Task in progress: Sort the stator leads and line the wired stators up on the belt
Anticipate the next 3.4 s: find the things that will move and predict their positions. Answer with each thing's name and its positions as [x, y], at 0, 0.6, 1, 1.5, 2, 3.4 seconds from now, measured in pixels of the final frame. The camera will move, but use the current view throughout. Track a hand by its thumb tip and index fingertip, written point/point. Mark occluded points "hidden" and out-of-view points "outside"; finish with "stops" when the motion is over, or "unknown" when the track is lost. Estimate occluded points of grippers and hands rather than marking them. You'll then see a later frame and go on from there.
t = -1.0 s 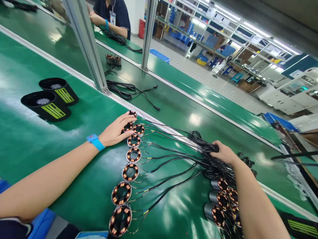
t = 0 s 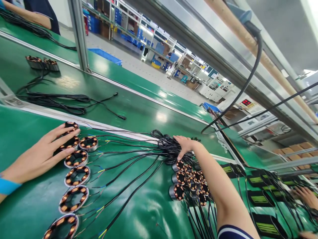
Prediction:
bunch of copper-wound stators with black cables: [77, 177] [74, 193] [71, 206] [75, 178] [80, 176] [129, 186]
left hand: [71, 150]/[80, 130] [74, 150]/[80, 133] [75, 148]/[81, 131] [73, 147]/[80, 130] [56, 129]/[64, 118] outside

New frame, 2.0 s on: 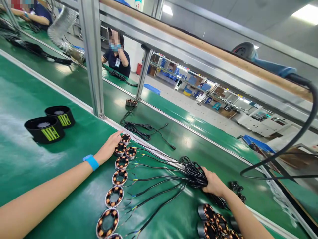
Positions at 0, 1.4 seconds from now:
bunch of copper-wound stators with black cables: [120, 178] [152, 216]
left hand: [119, 137]/[123, 130] outside

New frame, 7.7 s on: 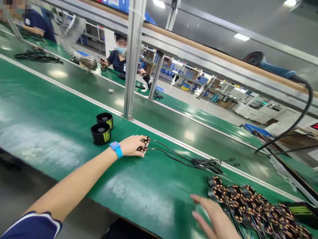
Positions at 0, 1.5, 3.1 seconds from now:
copper-wound stator with black cable: [147, 141] [146, 148] [164, 175]
copper-wound stator with black cable: [143, 149] [140, 163] [157, 191]
left hand: [144, 155]/[143, 149] [146, 155]/[147, 151] [157, 207]/[154, 192]
right hand: [190, 201]/[187, 186] [160, 142]/[157, 144] [197, 199]/[197, 205]

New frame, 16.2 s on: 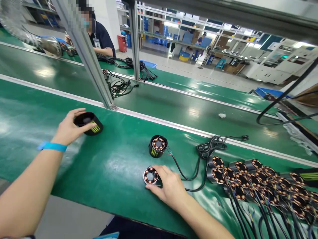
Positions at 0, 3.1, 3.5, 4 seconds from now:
copper-wound stator with black cable: [158, 143] hidden [289, 140] [296, 151]
copper-wound stator with black cable: [151, 176] hidden [278, 147] [282, 153]
black cylindrical housing with green stripes: [158, 148] hidden [288, 142] [294, 154]
black cylindrical housing with green stripes: [88, 123] hidden [271, 149] [275, 154]

